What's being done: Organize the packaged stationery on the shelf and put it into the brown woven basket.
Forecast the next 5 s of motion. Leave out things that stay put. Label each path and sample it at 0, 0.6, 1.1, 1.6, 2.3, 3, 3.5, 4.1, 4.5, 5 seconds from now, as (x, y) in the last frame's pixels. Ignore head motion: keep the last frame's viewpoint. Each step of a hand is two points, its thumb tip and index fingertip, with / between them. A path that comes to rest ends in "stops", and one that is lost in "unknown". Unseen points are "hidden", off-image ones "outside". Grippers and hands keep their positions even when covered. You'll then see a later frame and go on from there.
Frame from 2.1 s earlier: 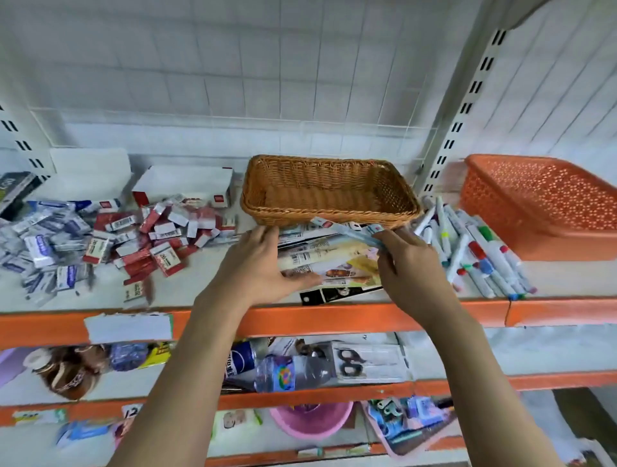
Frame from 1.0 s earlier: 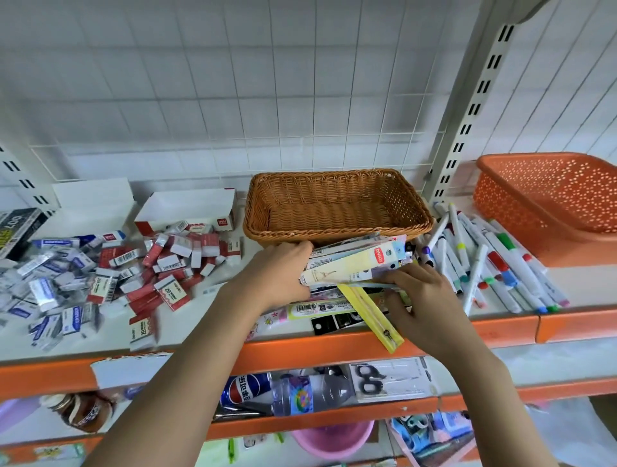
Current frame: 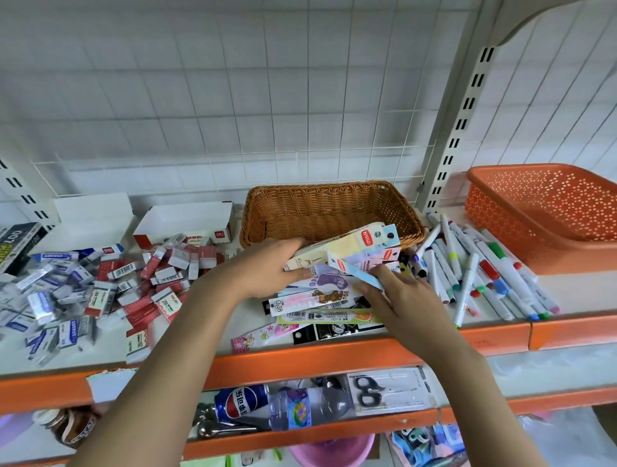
bunch of stationery packets, cream, pink and purple: (337, 254) (322, 234) (310, 208) (283, 214) (271, 217) (248, 191) (250, 159) (364, 201) (350, 221) (338, 211)
bunch of stationery packets, blue, yellow and black: (328, 316) (329, 307) (312, 300) (303, 296) (301, 292) (295, 280) (312, 231) (381, 254) (377, 252) (375, 248)
left hand: (315, 272)/(306, 265) (295, 258)/(297, 243) (287, 229)/(287, 193) (263, 234)/(257, 204) (252, 239)/(243, 213) (225, 210)/(216, 183) (230, 178)/(222, 152) (337, 208)/(341, 189) (323, 243)/(327, 197) (292, 229)/(305, 208)
right hand: (362, 284)/(368, 283) (348, 309)/(350, 288) (314, 331)/(318, 269) (311, 332)/(313, 268) (318, 309)/(315, 271) (316, 297)/(300, 266) (337, 253)/(330, 223) (406, 275)/(390, 242) (396, 274)/(380, 243) (395, 267)/(378, 238)

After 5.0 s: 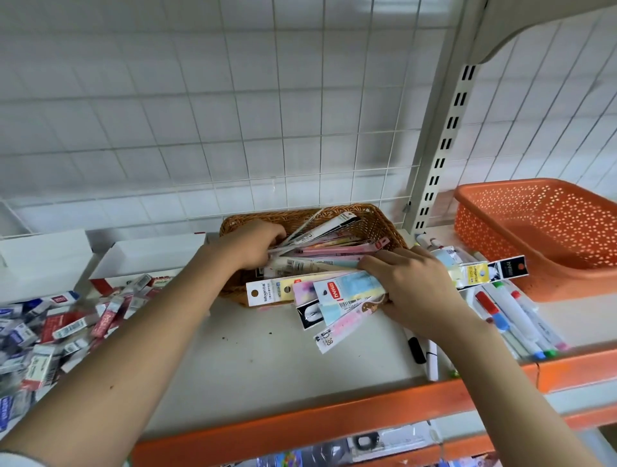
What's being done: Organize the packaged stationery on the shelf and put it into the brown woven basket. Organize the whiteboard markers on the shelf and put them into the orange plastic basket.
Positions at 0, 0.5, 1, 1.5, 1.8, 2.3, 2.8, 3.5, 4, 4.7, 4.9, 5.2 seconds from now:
bunch of stationery packets, cream, pink and purple: (320, 243) (320, 250) (304, 271) hidden hidden hidden hidden hidden hidden hidden hidden hidden
bunch of stationery packets, blue, yellow and black: (362, 289) (356, 292) (304, 240) (294, 252) (293, 256) (295, 253) (312, 252) stops
bunch of white markers with yellow and teal bands: hidden hidden hidden hidden hidden hidden hidden (441, 303) (427, 284) (416, 279) (415, 277) (424, 272)
bunch of white markers with green and red caps: hidden hidden hidden hidden hidden hidden hidden (519, 279) (519, 279) (505, 270) stops
left hand: (271, 263)/(285, 238) (307, 251)/(311, 230) (204, 248)/(209, 229) (204, 255)/(209, 237) (234, 250)/(235, 233) (256, 249)/(257, 237) (323, 251)/(320, 245) (483, 339)/(417, 312) (435, 308)/(411, 288) (436, 295)/(391, 285) (434, 300)/(390, 284) (421, 302)/(402, 284)
right hand: (385, 304)/(365, 273) (381, 308)/(363, 275) (320, 238)/(305, 212) (300, 270)/(289, 225) (291, 270)/(297, 231) (324, 253)/(323, 238) (399, 264)/(394, 253) (518, 309)/(502, 294) (506, 298)/(490, 269) (483, 300)/(493, 279) (482, 301)/(493, 279) (486, 298)/(499, 277)

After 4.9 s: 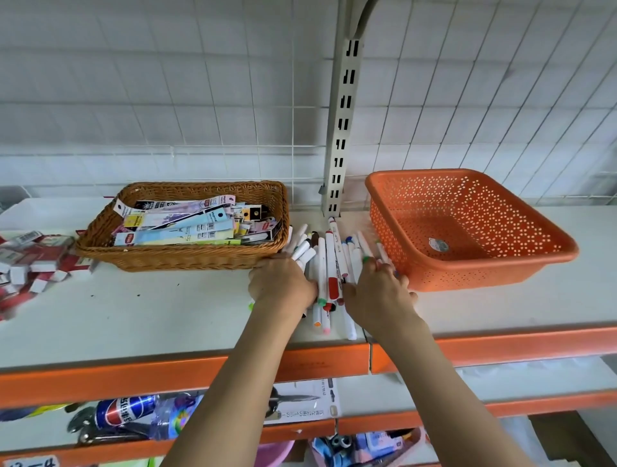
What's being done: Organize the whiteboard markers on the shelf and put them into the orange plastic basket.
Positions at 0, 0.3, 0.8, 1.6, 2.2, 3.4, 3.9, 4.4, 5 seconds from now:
bunch of white markers with yellow and teal bands: (299, 256) (306, 252) (315, 249) (307, 249) (297, 238) (364, 193) (422, 201) (427, 234) (427, 234)
bunch of white markers with green and red caps: (368, 256) (367, 255) (364, 255) (364, 252) (360, 230) (431, 238) (431, 238) (431, 238) hidden
left hand: (310, 279)/(276, 261) (295, 280)/(284, 262) (297, 271)/(289, 253) (306, 268)/(298, 268) (303, 255)/(295, 257) (369, 210)/(361, 211) (427, 215)/(410, 208) (425, 192)/(414, 192) (298, 269)/(292, 252)
right hand: (348, 283)/(370, 264) (354, 281)/(378, 262) (358, 279)/(375, 260) (363, 267)/(380, 248) (361, 249)/(376, 231) (450, 218)/(448, 222) (507, 228)/(500, 237) (479, 231)/(474, 239) (371, 275)/(363, 271)

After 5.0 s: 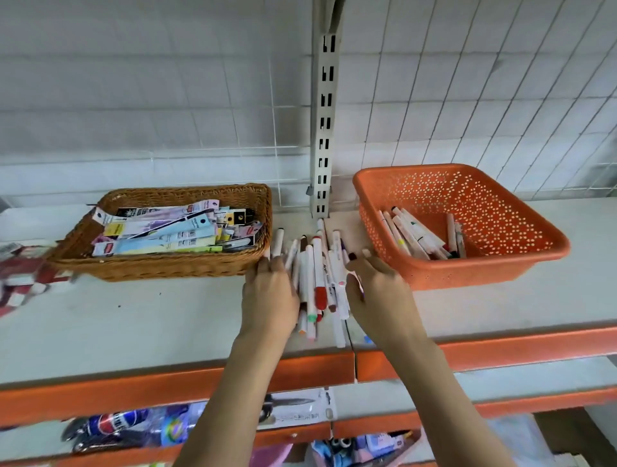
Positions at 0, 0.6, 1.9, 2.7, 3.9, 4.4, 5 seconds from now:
bunch of white markers with light blue and brown bands: (284, 258) (283, 264) (297, 269) (293, 228) (423, 156) (422, 221) (419, 231)
bunch of white markers with blue, red and purple caps: (337, 265) (334, 261) (329, 253) (383, 176) (443, 237) (443, 237) hidden
left hand: (282, 274)/(277, 257) (310, 276)/(263, 276) (292, 289)/(278, 261) (304, 239)/(286, 212) (434, 172)/(416, 159) (421, 222)/(411, 214) (384, 220)/(372, 234)
right hand: (356, 279)/(348, 275) (328, 283)/(354, 263) (340, 270)/(352, 253) (368, 178)/(378, 170) (462, 212)/(467, 227) (488, 217)/(490, 232) (456, 230)/(447, 228)

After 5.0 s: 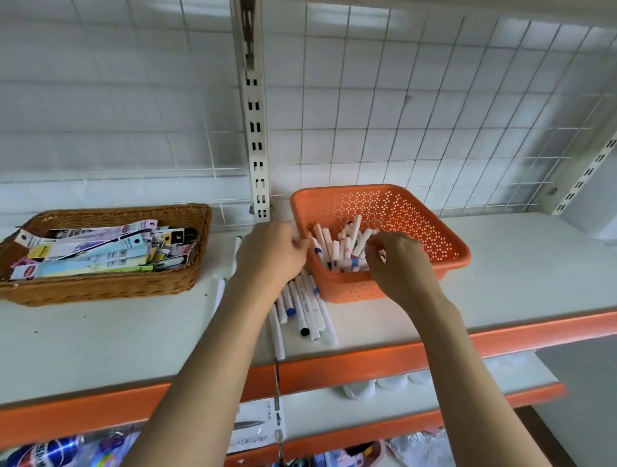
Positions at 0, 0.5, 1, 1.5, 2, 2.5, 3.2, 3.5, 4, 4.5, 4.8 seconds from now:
bunch of white markers with red and black caps: hidden (225, 311) (216, 302) (249, 252) (248, 243) (241, 275) (212, 283) (211, 278) (235, 195) (339, 141) (340, 179)
bunch of white markers with dark blue and black caps: hidden (275, 292) (277, 281) (282, 284) (282, 288) (279, 288) (282, 296) (263, 278) (334, 180) (375, 247) (375, 247)
left hand: (306, 237)/(297, 249) (211, 315)/(194, 310) (211, 327)/(202, 312) (265, 257)/(230, 245) (254, 267)/(240, 251) (236, 298)/(227, 280) (207, 302)/(201, 284) (205, 295)/(202, 279) (241, 213)/(227, 205) (350, 143)/(338, 131) (347, 201)/(334, 181)
right hand: (372, 244)/(368, 243) (277, 297)/(279, 284) (274, 308)/(290, 287) (283, 297)/(292, 302) (281, 307)/(290, 297) (268, 302)/(294, 286) (268, 304)/(294, 273) (265, 293)/(280, 273) (320, 187)/(329, 175) (383, 248)/(390, 226) (398, 242)/(396, 238)

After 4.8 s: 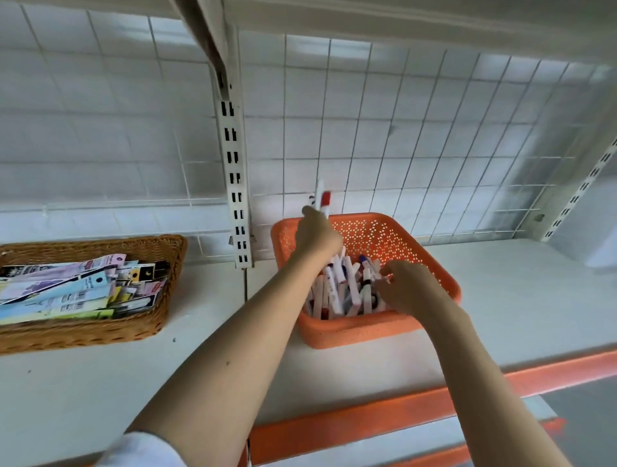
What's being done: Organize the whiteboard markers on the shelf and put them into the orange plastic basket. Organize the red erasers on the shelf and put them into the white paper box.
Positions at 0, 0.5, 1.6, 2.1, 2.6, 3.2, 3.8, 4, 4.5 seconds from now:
bunch of white markers with red and black caps: (321, 212) (325, 288) hidden hidden hidden hidden hidden hidden hidden
left hand: (330, 234)/(315, 212) (306, 267)/(312, 256) outside outside outside outside outside outside outside
right hand: (383, 278)/(382, 273) (360, 281)/(355, 280) outside outside outside outside outside outside outside

